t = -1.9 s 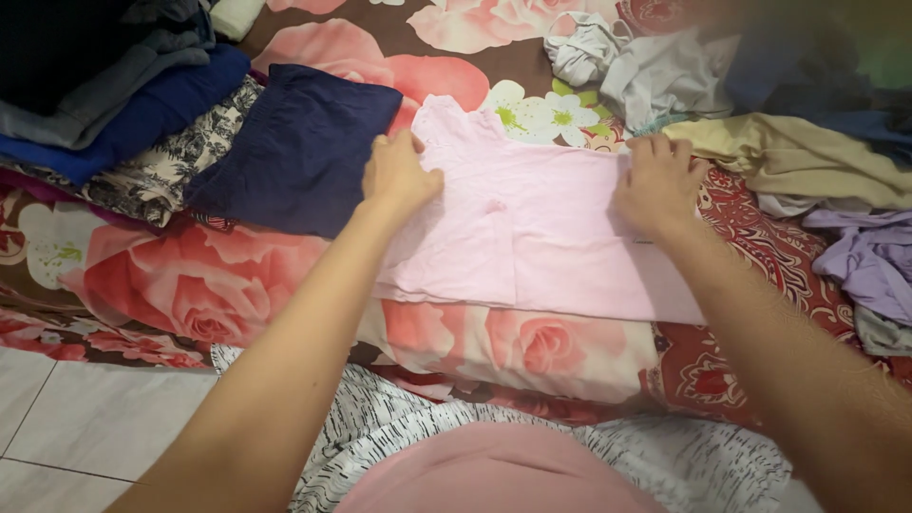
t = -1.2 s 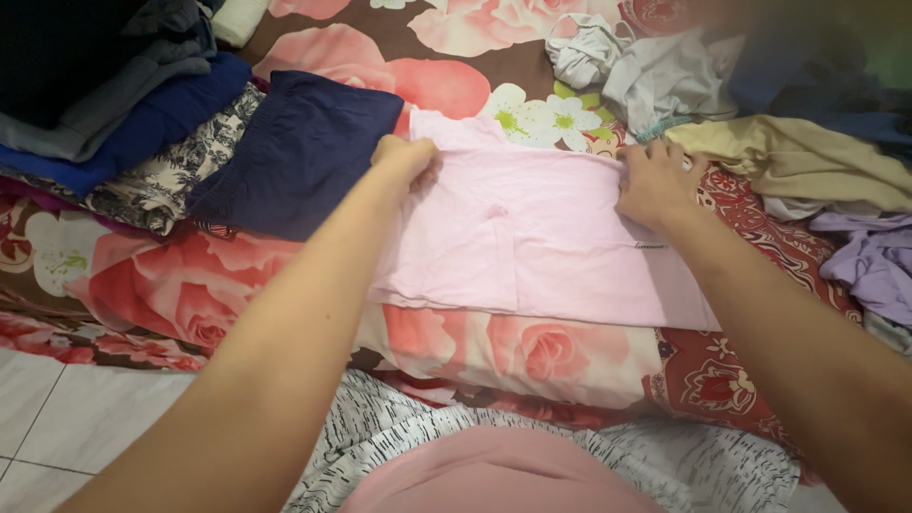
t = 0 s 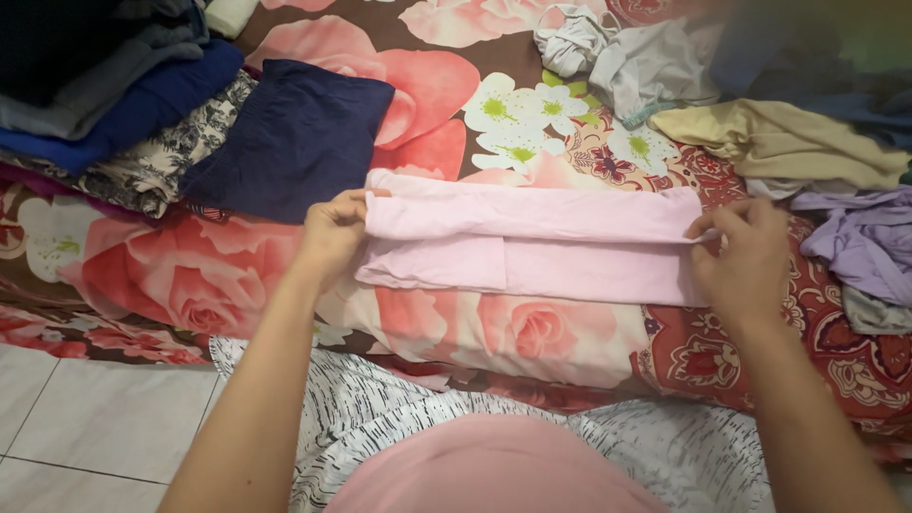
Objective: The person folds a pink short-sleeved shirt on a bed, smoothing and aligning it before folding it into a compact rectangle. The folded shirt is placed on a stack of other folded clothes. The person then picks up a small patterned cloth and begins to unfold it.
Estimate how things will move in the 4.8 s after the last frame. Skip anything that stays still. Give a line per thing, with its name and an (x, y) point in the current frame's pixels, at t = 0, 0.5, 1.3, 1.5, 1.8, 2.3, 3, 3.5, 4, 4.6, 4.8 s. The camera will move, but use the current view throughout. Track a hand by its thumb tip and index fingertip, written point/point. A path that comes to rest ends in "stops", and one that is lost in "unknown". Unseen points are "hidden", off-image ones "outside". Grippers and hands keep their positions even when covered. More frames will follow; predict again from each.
pink short-sleeved shirt: (533, 237) (534, 241) (540, 238) (540, 241) (544, 221) (544, 220) (538, 220) (540, 218) (554, 216) (556, 211) (580, 215)
left hand: (370, 227)/(376, 231) (388, 227)/(384, 216) (412, 175)/(389, 165) (413, 186)/(398, 178) (415, 159)/(400, 154) (381, 135)/(385, 131) (422, 167)/(412, 163) (415, 168)/(406, 154) (429, 149)/(404, 139) (428, 197)/(392, 195) (445, 223)/(406, 214)
right hand: (701, 248)/(696, 241) (713, 249)/(696, 231) (675, 194)/(693, 217) (672, 193)/(683, 200) (679, 182)/(692, 184) (678, 181)/(691, 190) (662, 186)/(660, 181) (674, 189)/(685, 181) (691, 179)/(710, 183) (679, 202)/(703, 203) (706, 200)/(728, 195)

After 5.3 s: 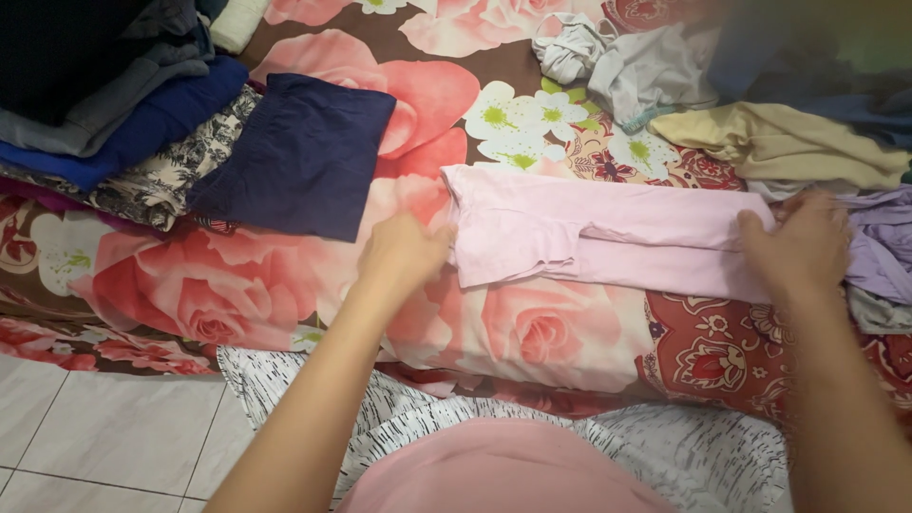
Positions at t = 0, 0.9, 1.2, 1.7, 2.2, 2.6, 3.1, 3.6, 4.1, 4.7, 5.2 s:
left hand: (450, 234)/(427, 262) (462, 202)/(463, 196) (440, 209)/(459, 196) (461, 188)/(459, 172) (478, 174)/(475, 146) (534, 207)/(524, 163) (543, 231)/(526, 169) (539, 209)/(528, 159) (545, 240)/(525, 176) (557, 239)/(511, 174) (526, 217)/(530, 182)
right hand: (744, 218)/(792, 210) (507, 278)/(504, 254) (521, 237)/(539, 240) (575, 204)/(585, 210) (593, 210)/(594, 217) (561, 265)/(580, 253) (564, 276)/(579, 272) (588, 182)/(601, 198) (567, 178)/(574, 190) (576, 189)/(590, 199) (595, 210)/(613, 207)

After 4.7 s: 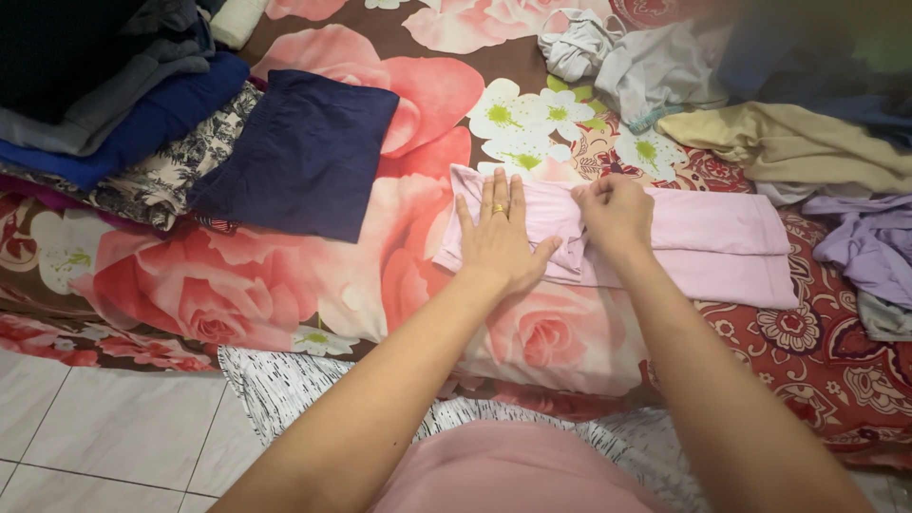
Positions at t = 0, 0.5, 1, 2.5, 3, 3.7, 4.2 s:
left hand: (556, 241)/(510, 174) (525, 218)/(529, 182) (561, 248)/(565, 205) (569, 251)/(562, 201) (578, 256)/(576, 236) (570, 251)/(581, 242) (517, 207)/(536, 187)
right hand: (576, 190)/(590, 200) (596, 212)/(614, 209) (565, 273)/(580, 268) (584, 266)/(594, 264) (609, 245)/(617, 235) (612, 255)/(597, 241) (589, 212)/(584, 194)

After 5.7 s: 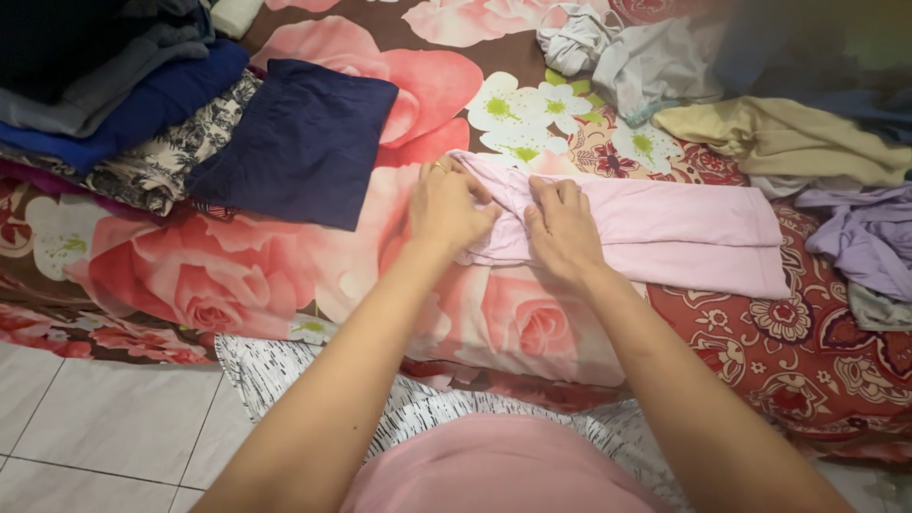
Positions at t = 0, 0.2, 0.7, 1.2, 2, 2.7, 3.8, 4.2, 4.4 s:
left hand: (493, 212)/(484, 203) (498, 210)/(491, 207) (440, 199)/(439, 199) (404, 237)/(395, 238) (374, 231)/(377, 222) (543, 225)/(542, 176) (562, 227)/(547, 180) (626, 272)/(623, 217) (628, 274)/(622, 218)
right hand: (529, 211)/(534, 180) (528, 211)/(533, 179) (530, 211)/(533, 179) (529, 214)/(532, 181) (531, 214)/(532, 183) (611, 209)/(625, 177) (727, 230)/(763, 241) (713, 227)/(736, 215) (715, 233)/(732, 221)

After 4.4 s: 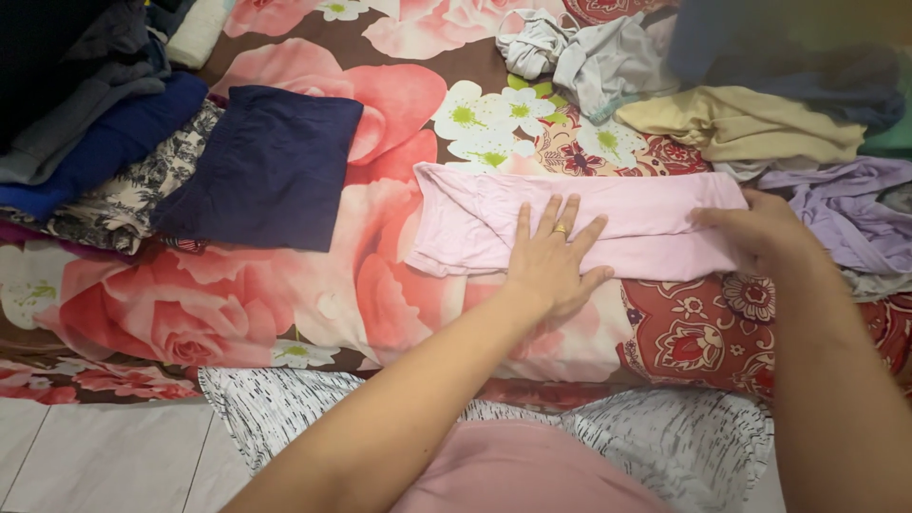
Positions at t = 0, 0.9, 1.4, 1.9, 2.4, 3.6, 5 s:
pink short-sleeved shirt: (583, 224) (528, 216) (563, 182) (532, 192) (512, 196) (508, 207) (491, 185)
left hand: (610, 269)/(602, 213) (521, 117)/(550, 133) (568, 95)/(589, 113) (517, 138)/(545, 152) (464, 154)/(481, 140) (465, 189)/(445, 148) (463, 118)/(535, 142)
right hand: (695, 221)/(712, 208) (511, 184)/(525, 142) (532, 259)/(549, 245) (545, 293)/(570, 290) (600, 296)/(579, 297) (546, 212)/(550, 174) (534, 225)/(526, 203)

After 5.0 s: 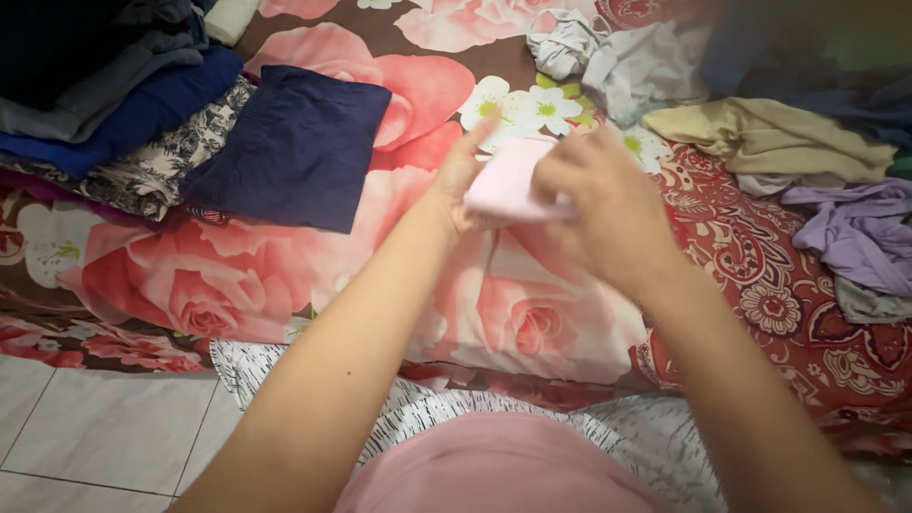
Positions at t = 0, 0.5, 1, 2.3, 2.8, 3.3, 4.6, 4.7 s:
pink short-sleeved shirt: (516, 181) (554, 196) (537, 166) (526, 190) (513, 207) (519, 211) (513, 215) (512, 217)
left hand: (492, 115)/(559, 143) (525, 182)/(550, 185) (505, 171)/(480, 128) (470, 232)/(460, 237) (450, 254)/(432, 244) (532, 221)/(509, 171) (512, 236)/(473, 192) (511, 237)/(473, 196)
right hand: (556, 220)/(550, 198) (622, 194)/(585, 202) (559, 193)/(574, 146) (575, 248)/(586, 255) (566, 272)/(580, 278) (590, 174)/(567, 161) (459, 159)/(481, 166) (457, 158)/(481, 168)

